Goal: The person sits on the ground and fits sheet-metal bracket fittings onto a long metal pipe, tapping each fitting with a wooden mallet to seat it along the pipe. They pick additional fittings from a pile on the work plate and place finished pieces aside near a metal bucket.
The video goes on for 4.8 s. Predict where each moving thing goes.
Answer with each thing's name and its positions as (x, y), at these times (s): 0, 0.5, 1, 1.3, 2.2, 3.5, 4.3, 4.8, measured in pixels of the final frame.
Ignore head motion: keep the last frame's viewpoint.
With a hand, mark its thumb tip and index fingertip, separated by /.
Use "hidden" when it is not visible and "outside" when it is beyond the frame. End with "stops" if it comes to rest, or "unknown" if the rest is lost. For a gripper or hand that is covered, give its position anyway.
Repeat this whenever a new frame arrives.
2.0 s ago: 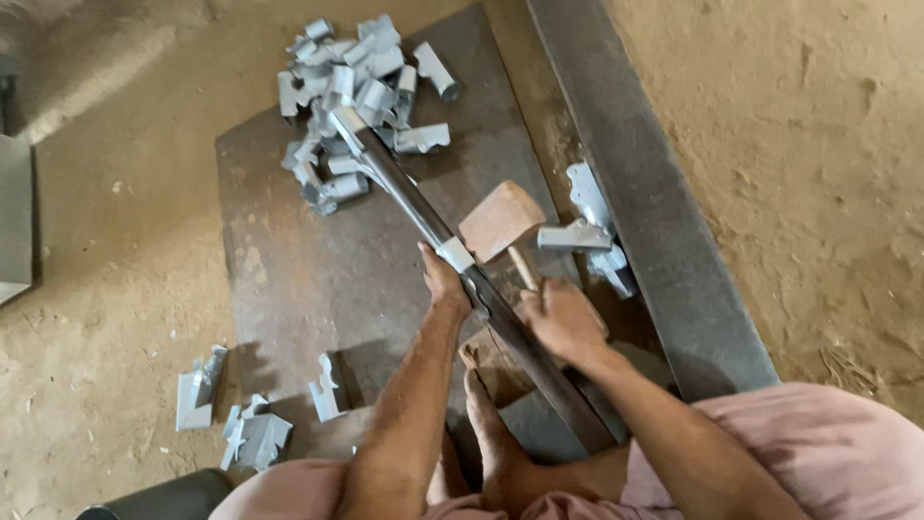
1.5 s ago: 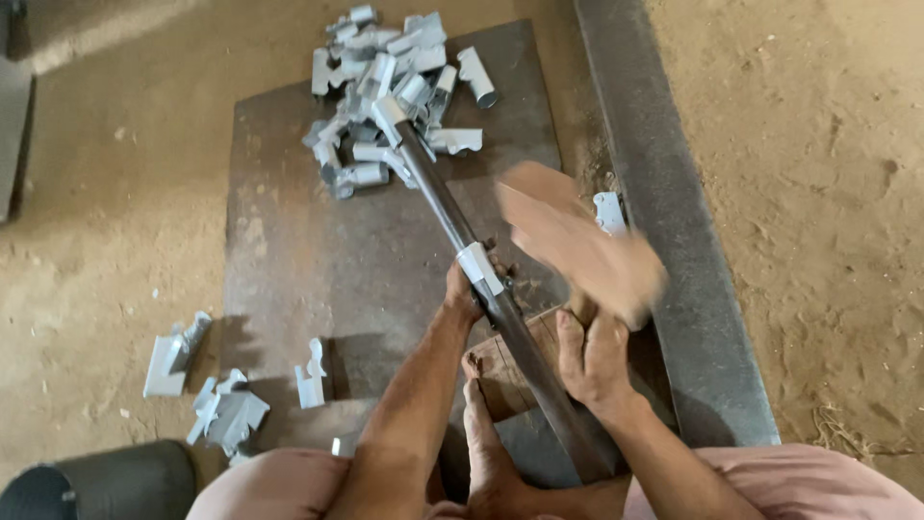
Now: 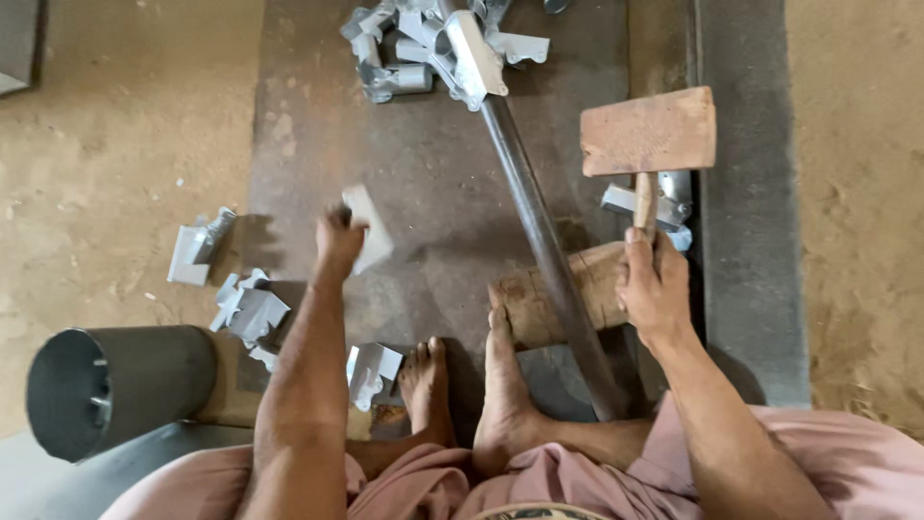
wooden mallet: (648, 133) (702, 157) (631, 197) (657, 180) (788, 137) (658, 163) (754, 182) (720, 161)
sheet-metal bracket: (367, 228) (525, 175) (528, 174) (533, 174) (533, 180) (529, 188) (533, 199) (473, 228)
left hand: (367, 215)/(367, 204) (533, 141)/(492, 149) (534, 147)/(505, 154) (534, 148)/(501, 151) (514, 143)/(510, 165) (491, 157)/(539, 161) (525, 234)/(542, 180) (475, 196)/(463, 169)
right hand: (635, 233)/(628, 248) (667, 252)/(675, 254) (639, 281)/(656, 281) (654, 259)/(663, 253) (694, 240)/(669, 247) (647, 239)/(631, 276) (706, 220)/(674, 248) (678, 222)/(661, 247)

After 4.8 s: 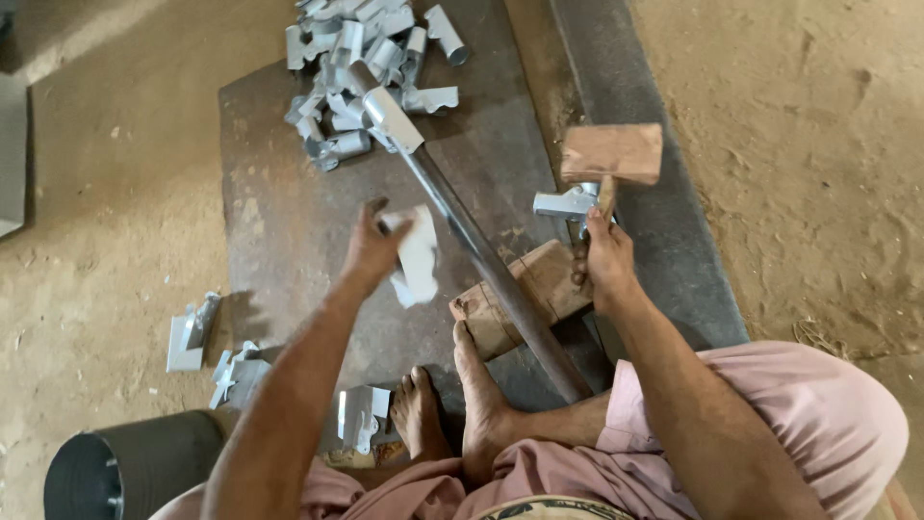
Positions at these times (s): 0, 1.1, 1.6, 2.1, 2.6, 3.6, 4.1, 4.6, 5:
wooden mallet: (611, 155) (505, 183) (577, 137) (488, 170) (555, 191) (539, 168) (530, 182) (509, 171) (577, 126)
sheet-metal bracket: (393, 121) (393, 121) (393, 121) (393, 121) (393, 121) (334, 36) hidden hidden hidden
sheet-metal bracket: (413, 256) (475, 239) (467, 231) (471, 218) (481, 222) (361, 62) hidden hidden hidden
sheet-metal bracket: (362, 416) (362, 416) (362, 416) (362, 416) (362, 416) (362, 416) (362, 416) (383, 311) (409, 184)
left hand: (418, 230)/(404, 210) (424, 186)/(447, 210) (420, 197)/(456, 203) (446, 191)/(473, 191) (457, 189)/(485, 187) (357, 49)/(344, 64) (386, 238)/(382, 225) (323, 324)/(325, 303) (456, 213)/(447, 188)
right hand: (593, 212)/(587, 237) (540, 239)/(549, 242) (540, 231)/(548, 230) (527, 239)/(540, 241) (522, 237)/(533, 242) (545, 243)/(548, 261) (539, 250)/(549, 267) (527, 245)/(535, 257) (575, 224)/(580, 236)

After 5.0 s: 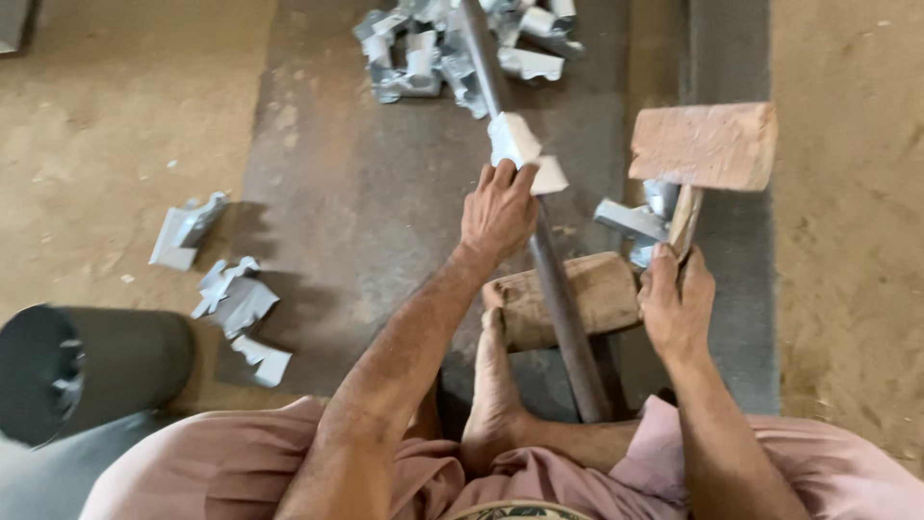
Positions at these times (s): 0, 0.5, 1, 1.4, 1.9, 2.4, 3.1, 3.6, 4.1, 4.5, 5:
wooden mallet: (702, 147) (610, 214) (626, 257) (578, 211) (617, 193) (763, 176) (705, 192) (609, 196) (728, 199) (724, 218) (608, 180)
sheet-metal bracket: (524, 153) (523, 165) (528, 164) (526, 158) (529, 190) (525, 195) (523, 197) (523, 208) (528, 210) (484, 211) (535, 219)
left hand: (529, 196)/(529, 166) (535, 142)/(509, 141) (535, 143)/(514, 149) (534, 147)/(501, 150) (533, 153)/(499, 176) (523, 152)/(514, 175) (507, 157)/(533, 180) (497, 166)/(546, 179) (523, 238)/(533, 175) (521, 259)/(537, 240) (531, 173)/(512, 177)
right hand: (661, 249)/(656, 262) (622, 276)/(625, 272) (600, 271)/(610, 258) (598, 272)/(621, 277) (622, 268)/(629, 279) (673, 258)/(652, 270) (647, 247)/(624, 276) (628, 248)/(618, 285) (680, 240)/(660, 262) (683, 247)/(673, 266) (607, 246)/(611, 256)

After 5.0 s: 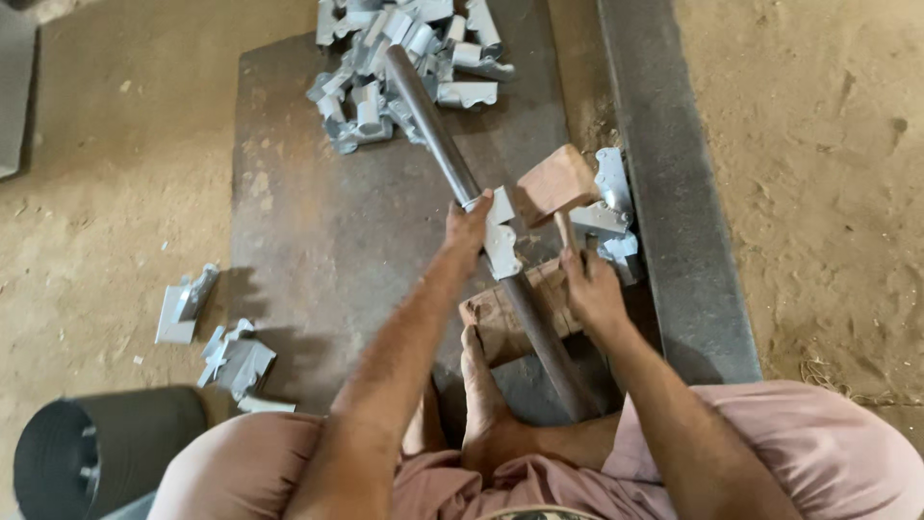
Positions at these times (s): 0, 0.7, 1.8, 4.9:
wooden mallet: (554, 185) (572, 177) (541, 176) hidden
sheet-metal bracket: (176, 313) (176, 313) (176, 313) (209, 262)
left hand: (487, 192)/(473, 198) (448, 182)/(465, 211) (454, 185)/(489, 193) (200, 262)/(187, 250)
right hand: (566, 247)/(574, 256) (560, 249)/(569, 244) (558, 254)/(573, 256) (667, 234)/(682, 250)

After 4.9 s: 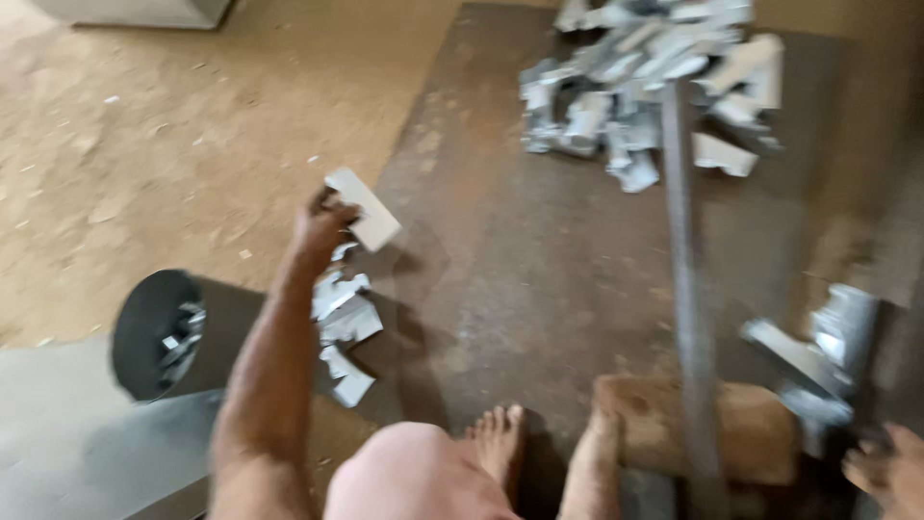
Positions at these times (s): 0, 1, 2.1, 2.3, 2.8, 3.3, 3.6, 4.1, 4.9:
wooden mallet: hidden (878, 465) outside (849, 343) outside (783, 336) (739, 335) (902, 361) (777, 343)
sheet-metal bracket: (362, 209) (698, 289) (694, 303) (699, 312) (690, 311) (692, 312) (684, 310) (682, 316) (680, 317)
left hand: (354, 204)/(345, 186) (705, 263)/(664, 256) (695, 271)/(630, 266) (700, 269)/(641, 278) (691, 266)/(648, 279) (685, 265)/(677, 285) (669, 267)/(678, 284) (657, 263)/(693, 285) (675, 265)/(661, 256)
right hand: (891, 428)/(896, 454) (845, 498)/(837, 476) (881, 480)/(844, 471) (803, 446)/(797, 449) (872, 454)/(813, 448) (791, 408)/(753, 428) (771, 407)/(745, 418) (805, 411)/(758, 431) (786, 408)/(763, 444)

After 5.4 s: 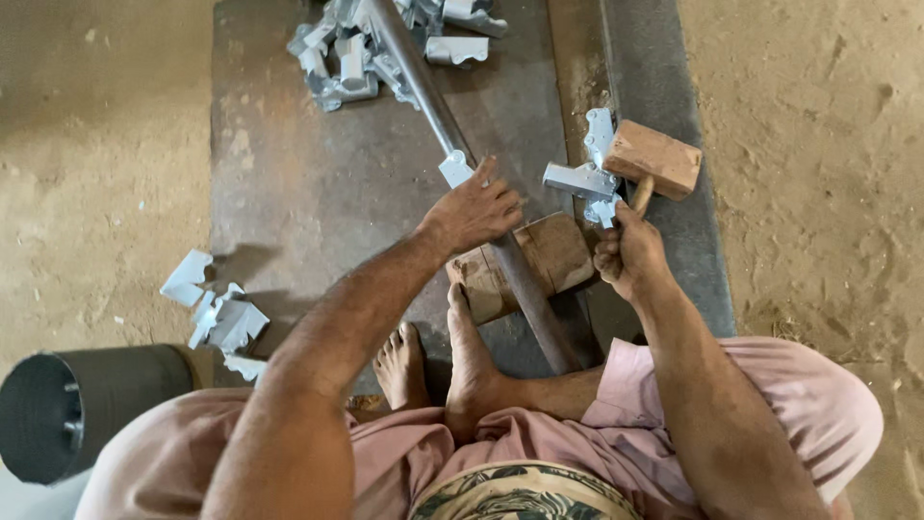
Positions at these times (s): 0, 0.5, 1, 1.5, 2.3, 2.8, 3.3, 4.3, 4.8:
wooden mallet: (653, 159) (545, 128) (527, 147) (626, 110) (514, 139) (559, 141) (529, 193) (586, 211) (535, 145)
sheet-metal bracket: (459, 172) (469, 197) (491, 197) (484, 195) (474, 179) (468, 174) outside stops
sheet-metal bracket: (186, 277) (186, 277) (186, 277) (186, 277) (186, 277) (186, 277) (186, 277) (209, 260) (389, 99)
left hand: (483, 219)/(510, 208) (468, 154)/(453, 155) (443, 144)/(451, 179) (435, 150)/(465, 169) (460, 156)/(487, 158) (445, 159)/(497, 181) (332, 1)/(342, 13) (231, 272)/(203, 262) (377, 70)/(353, 74)
right hand: (619, 202)/(619, 223) (561, 203)/(560, 219) (550, 215)/(560, 216) (566, 210)/(573, 217) (542, 213)/(557, 210) (558, 223)/(572, 230) (559, 254)/(577, 260) (598, 276)/(616, 271) (553, 222)/(569, 220)

